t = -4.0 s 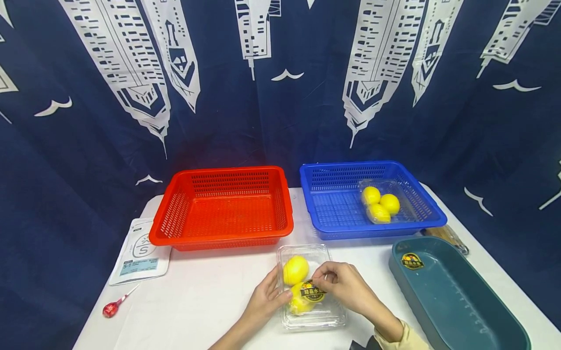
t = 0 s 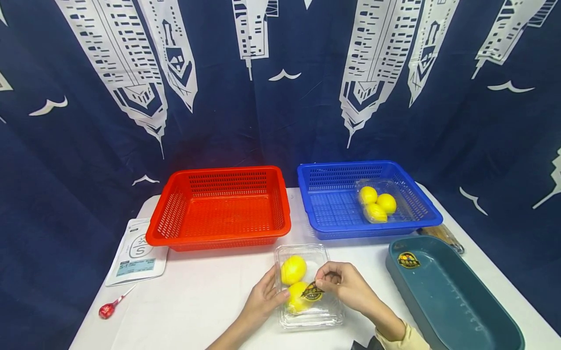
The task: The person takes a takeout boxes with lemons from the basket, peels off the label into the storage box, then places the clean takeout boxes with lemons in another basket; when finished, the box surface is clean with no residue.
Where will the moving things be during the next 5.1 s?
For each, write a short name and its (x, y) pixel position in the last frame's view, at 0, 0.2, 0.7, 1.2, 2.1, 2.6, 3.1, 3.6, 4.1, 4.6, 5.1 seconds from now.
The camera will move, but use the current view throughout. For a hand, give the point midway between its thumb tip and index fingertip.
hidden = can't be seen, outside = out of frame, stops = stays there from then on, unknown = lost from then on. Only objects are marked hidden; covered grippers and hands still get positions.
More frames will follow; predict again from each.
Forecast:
round black and yellow label sticker: (312, 291) (313, 291) (313, 291) (314, 291) (316, 286) (315, 288) (332, 282) (368, 274) (398, 264) (423, 269) (423, 283)
right hand: (322, 282) (322, 282) (323, 283) (324, 283) (326, 278) (324, 279) (342, 274) (376, 267) (404, 256) (426, 263) (425, 277)

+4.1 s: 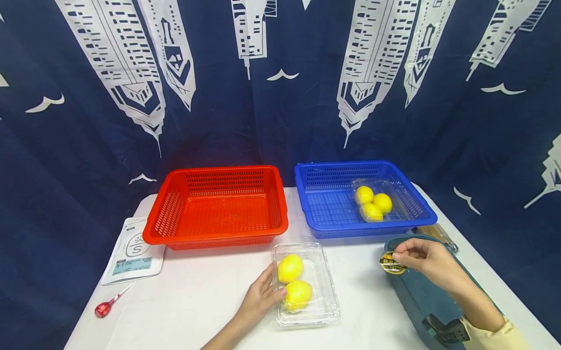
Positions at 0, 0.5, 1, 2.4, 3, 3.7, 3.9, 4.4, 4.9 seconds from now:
round black and yellow label sticker: (394, 262) (417, 267) (418, 281) stops
right hand: (400, 254) (421, 261) (419, 275) (417, 281) (418, 280) (418, 282) (418, 281) (414, 276) (409, 270)

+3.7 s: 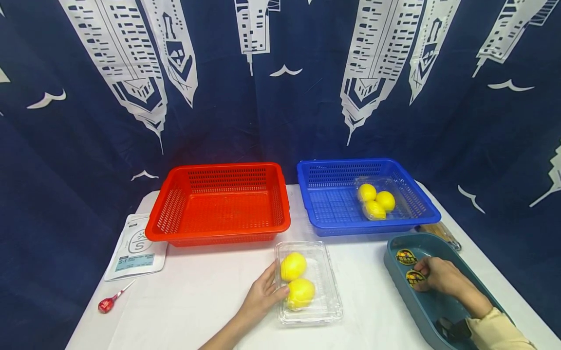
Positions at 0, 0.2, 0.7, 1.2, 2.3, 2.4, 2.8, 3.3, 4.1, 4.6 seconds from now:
right hand: (421, 280) (421, 280) (417, 274) (412, 269) (365, 280) (361, 280) (342, 273) (337, 273) (332, 274) (332, 275)

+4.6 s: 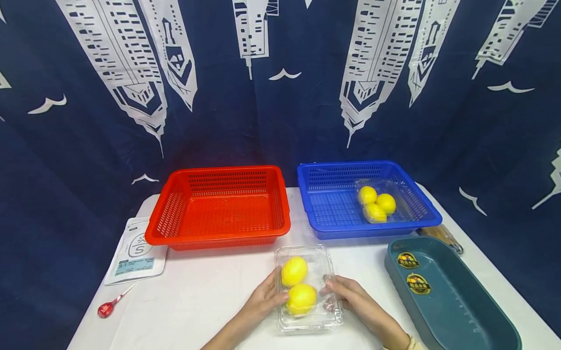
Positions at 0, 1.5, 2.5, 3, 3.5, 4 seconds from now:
left hand: (289, 278) (301, 256) (324, 217) (326, 211) unknown

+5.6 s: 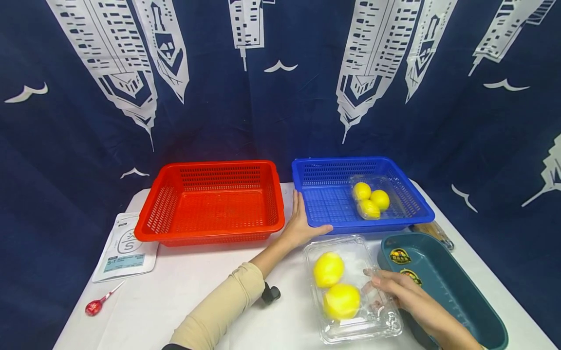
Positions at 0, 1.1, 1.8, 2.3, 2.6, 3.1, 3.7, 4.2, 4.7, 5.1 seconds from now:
clear plastic takeout box with two lemons: (352, 288) (353, 204) (344, 187) (335, 188) (332, 189) (329, 191) (328, 196) stops
right hand: (374, 279) (375, 196) (364, 175) (354, 174) (351, 177) (347, 180) (350, 192) (345, 189) stops

